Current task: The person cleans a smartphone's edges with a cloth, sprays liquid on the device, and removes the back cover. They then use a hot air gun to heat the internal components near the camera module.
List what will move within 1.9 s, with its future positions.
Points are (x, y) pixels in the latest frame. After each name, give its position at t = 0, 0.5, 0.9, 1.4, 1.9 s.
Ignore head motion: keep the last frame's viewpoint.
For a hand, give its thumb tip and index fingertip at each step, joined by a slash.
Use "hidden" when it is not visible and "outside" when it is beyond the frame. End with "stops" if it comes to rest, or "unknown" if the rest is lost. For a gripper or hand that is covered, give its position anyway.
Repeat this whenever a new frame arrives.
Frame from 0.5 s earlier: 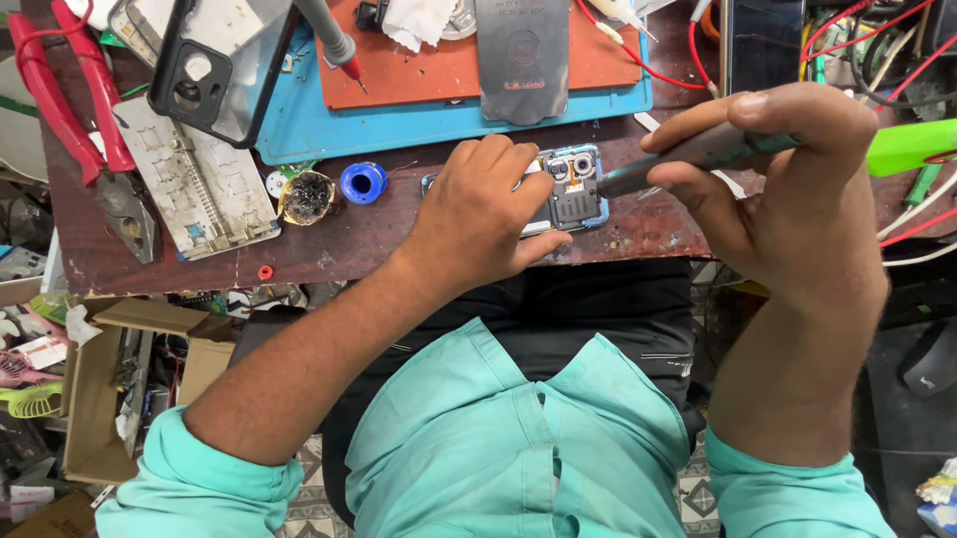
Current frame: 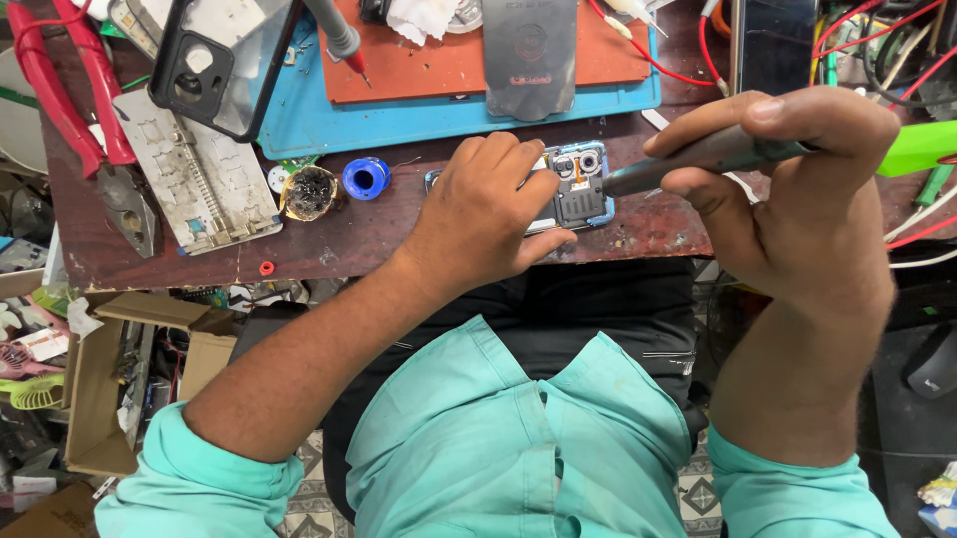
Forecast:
grey pen-shaped screwdriver: (709, 154) (710, 144) (730, 137) (693, 141) (679, 146)
left hand: (561, 245)/(548, 184) (560, 250)/(549, 185) (565, 211)/(553, 180) (546, 198)/(529, 195) (546, 195)/(531, 190)
right hand: (670, 177)/(770, 112) (677, 156)/(798, 71) (716, 149)/(882, 71) (659, 146)/(784, 79) (645, 152)/(760, 90)

